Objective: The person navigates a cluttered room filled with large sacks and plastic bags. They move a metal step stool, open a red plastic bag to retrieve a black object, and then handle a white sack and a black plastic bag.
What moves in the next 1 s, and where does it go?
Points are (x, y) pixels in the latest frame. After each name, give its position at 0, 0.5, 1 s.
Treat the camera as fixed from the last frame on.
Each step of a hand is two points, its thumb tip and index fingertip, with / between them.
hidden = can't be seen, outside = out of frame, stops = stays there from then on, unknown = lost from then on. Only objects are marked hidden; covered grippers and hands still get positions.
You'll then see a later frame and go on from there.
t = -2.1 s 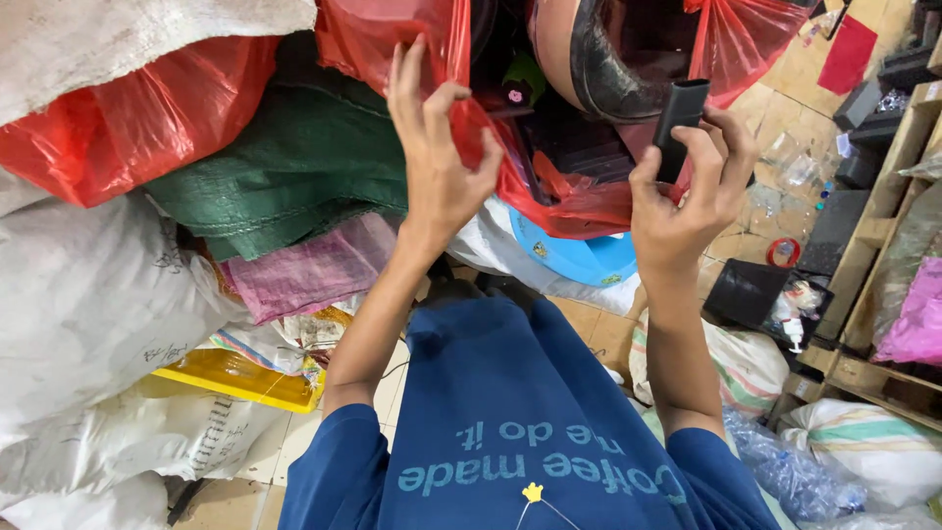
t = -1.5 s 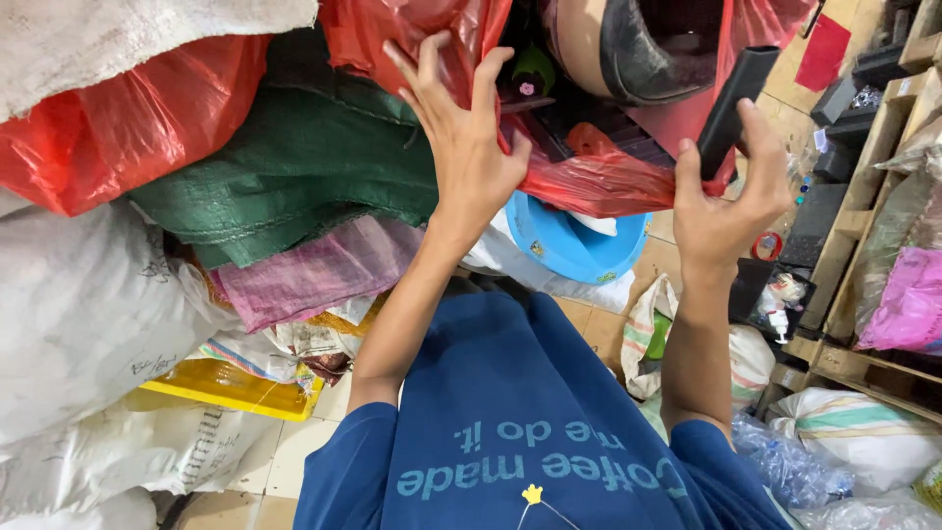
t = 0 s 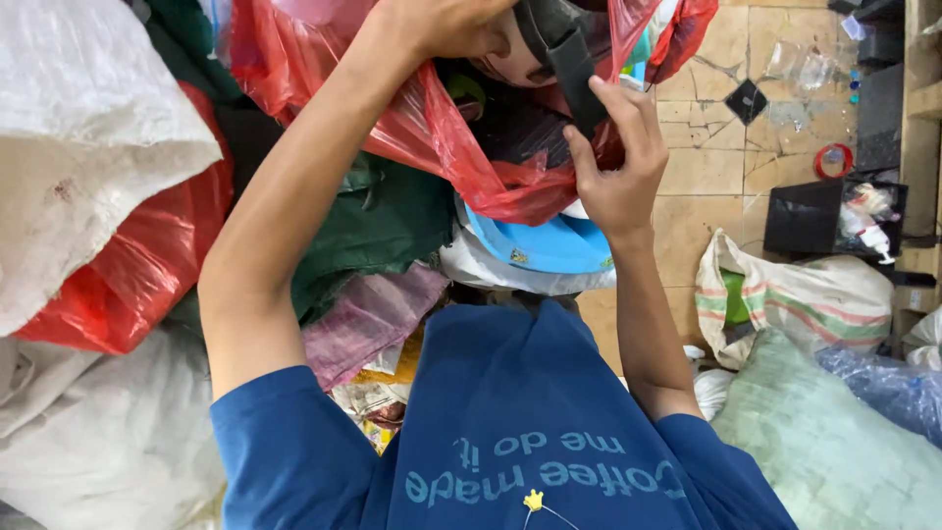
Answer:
red plastic bag: (471, 155) (454, 164) (436, 168)
flat black plastic tube: (578, 81) (565, 106) (538, 104)
beige and black helmet: hidden (524, 49) (498, 58)
right hand: (570, 129)/(596, 83) (556, 156)/(592, 109) (533, 150)/(559, 124)

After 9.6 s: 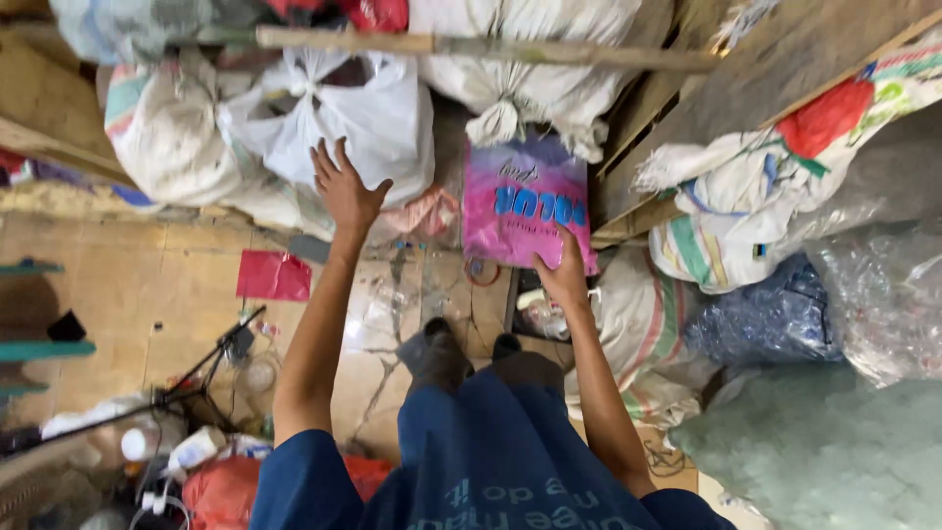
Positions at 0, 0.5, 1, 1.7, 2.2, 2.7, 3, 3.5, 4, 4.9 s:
left hand: (392, 185)/(343, 139) (398, 177)/(375, 119) (394, 171)/(372, 114) (392, 170)/(375, 112) (394, 174)/(379, 116) (472, 252)/(460, 205) (551, 335)/(563, 295) (645, 403)/(684, 377) (845, 339)/(871, 298) (771, 468)/(781, 425)
right hand: (533, 254)/(559, 223) outside unknown

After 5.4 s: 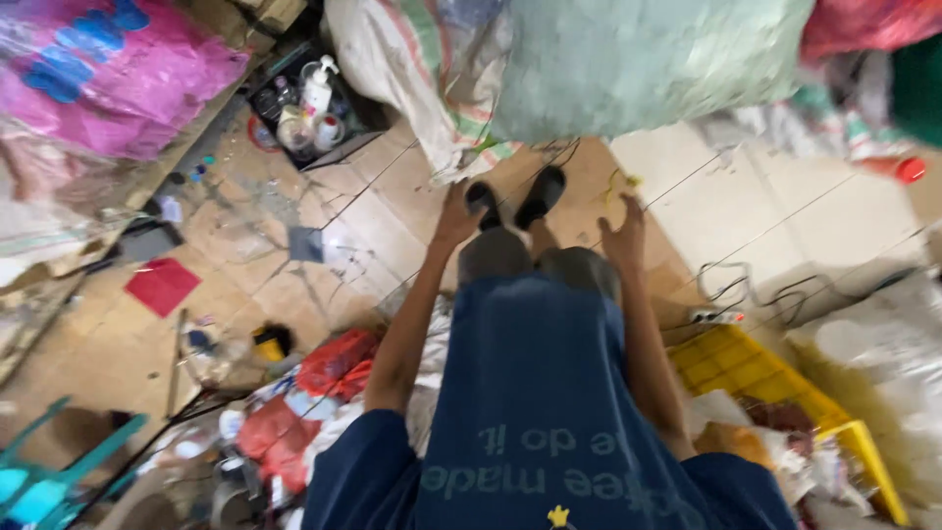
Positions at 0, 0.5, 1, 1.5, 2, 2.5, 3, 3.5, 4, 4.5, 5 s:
left hand: (486, 208)/(467, 175) (564, 194)/(559, 148) (752, 220)/(788, 174) outside outside outside outside outside outside outside outside
right hand: (601, 217)/(623, 190) (653, 218)/(691, 195) (807, 277)/(844, 272) outside outside outside outside outside outside outside outside

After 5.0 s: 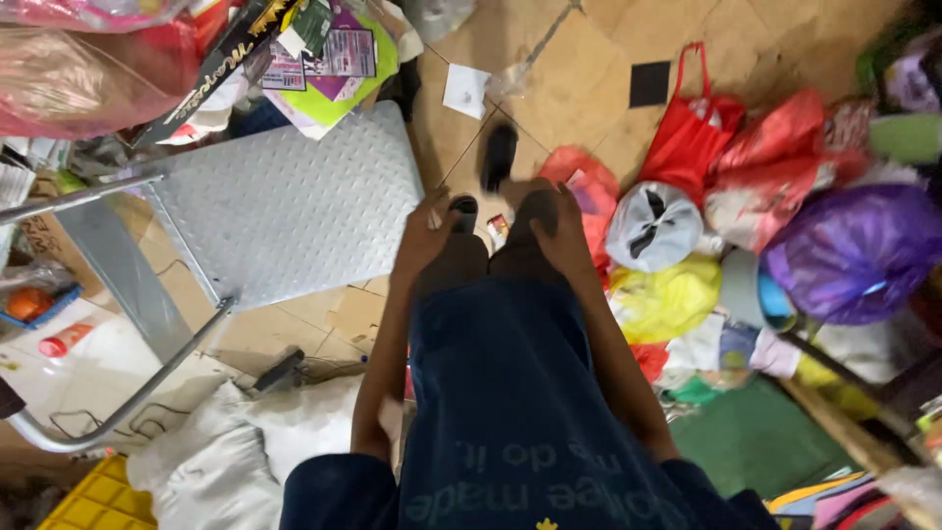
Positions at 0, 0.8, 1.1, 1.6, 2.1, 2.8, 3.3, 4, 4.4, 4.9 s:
translucent white plastic bag: (437, 15) (437, 15) outside outside outside outside outside outside outside outside
left hand: (459, 213)/(450, 189) (481, 4)/outside outside (471, 17)/outside outside outside (458, 69)/(430, 72) (464, 83)/(457, 81) (478, 12)/(472, 7) outside
right hand: (535, 222)/(553, 188) outside outside outside unknown

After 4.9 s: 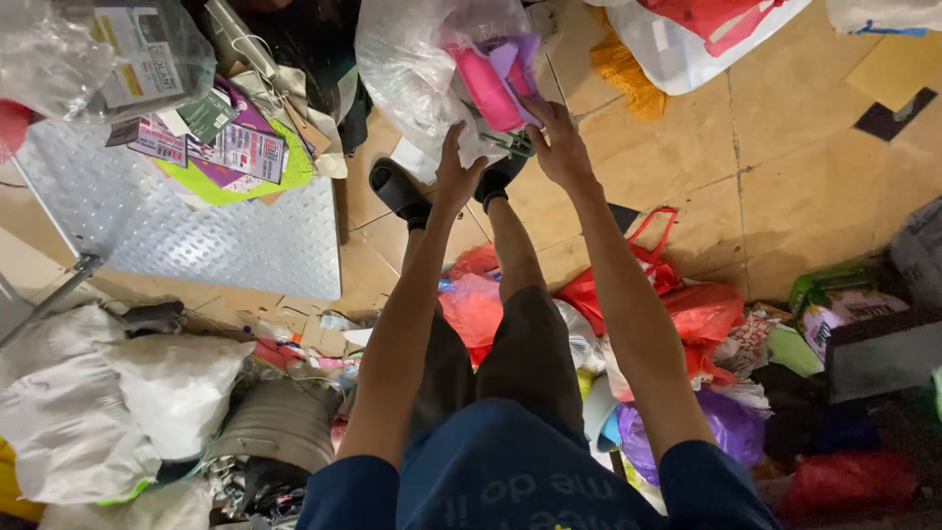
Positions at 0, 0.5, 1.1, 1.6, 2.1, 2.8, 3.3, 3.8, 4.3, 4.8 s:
translucent white plastic bag: (439, 74) (433, 53) stops
left hand: (484, 160)/(459, 121) (472, 153)/(449, 121) (369, 201)/(351, 181) (262, 133)/(240, 116) (229, 157)/(166, 163) (35, 148)/(22, 183) (78, 146)/(24, 179) (117, 158)/(4, 123) (331, 127)/(269, 95) (622, 209)/(605, 162)
right hand: (529, 128)/(526, 97) (570, 174)/(586, 138) (526, 152)/(529, 114) outside unknown

